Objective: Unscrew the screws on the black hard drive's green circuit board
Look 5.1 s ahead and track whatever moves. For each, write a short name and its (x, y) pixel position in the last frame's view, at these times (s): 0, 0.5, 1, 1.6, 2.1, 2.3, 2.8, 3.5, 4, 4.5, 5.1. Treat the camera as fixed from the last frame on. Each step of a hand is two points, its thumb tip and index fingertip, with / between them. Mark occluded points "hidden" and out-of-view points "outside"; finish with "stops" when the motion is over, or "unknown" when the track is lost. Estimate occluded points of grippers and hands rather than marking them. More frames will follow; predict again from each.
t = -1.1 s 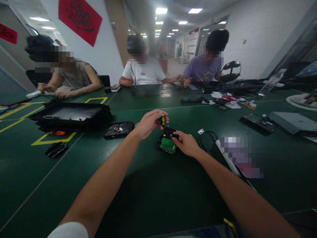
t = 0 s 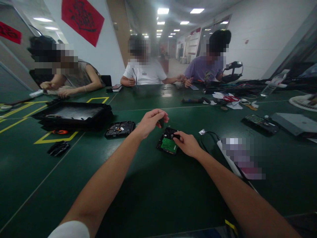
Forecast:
left hand: (166, 112)/(167, 116) (168, 114)/(167, 116) (164, 112)/(167, 116) (167, 112)/(168, 115) (169, 114)/(168, 116) (170, 115)/(171, 116) (168, 113)/(167, 117) (168, 114)/(168, 116) (171, 118)/(167, 119) (165, 112)/(169, 116) (164, 112)/(169, 118)

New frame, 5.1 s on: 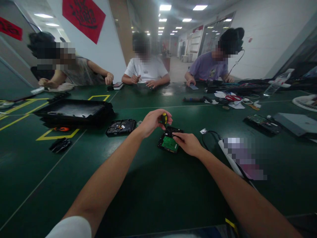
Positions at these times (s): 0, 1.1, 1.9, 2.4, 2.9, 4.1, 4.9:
left hand: (166, 110)/(170, 116) (172, 115)/(169, 115) (172, 115)/(168, 115) (172, 113)/(172, 116) (172, 114)/(172, 116) (169, 111)/(172, 114) (169, 111)/(172, 112)

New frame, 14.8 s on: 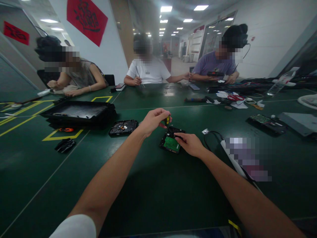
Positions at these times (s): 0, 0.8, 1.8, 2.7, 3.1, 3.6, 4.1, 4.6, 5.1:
left hand: (171, 112)/(169, 116) (168, 112)/(173, 116) (175, 116)/(175, 120) (174, 116)/(171, 119) (168, 112)/(170, 118) (170, 112)/(172, 118) (169, 112)/(171, 116) (171, 114)/(168, 116) (169, 111)/(171, 117)
right hand: (177, 138)/(174, 134) (177, 138)/(174, 134) (177, 138)/(174, 134) (180, 136)/(175, 133) (180, 138)/(176, 132) (180, 136)/(178, 131) stops

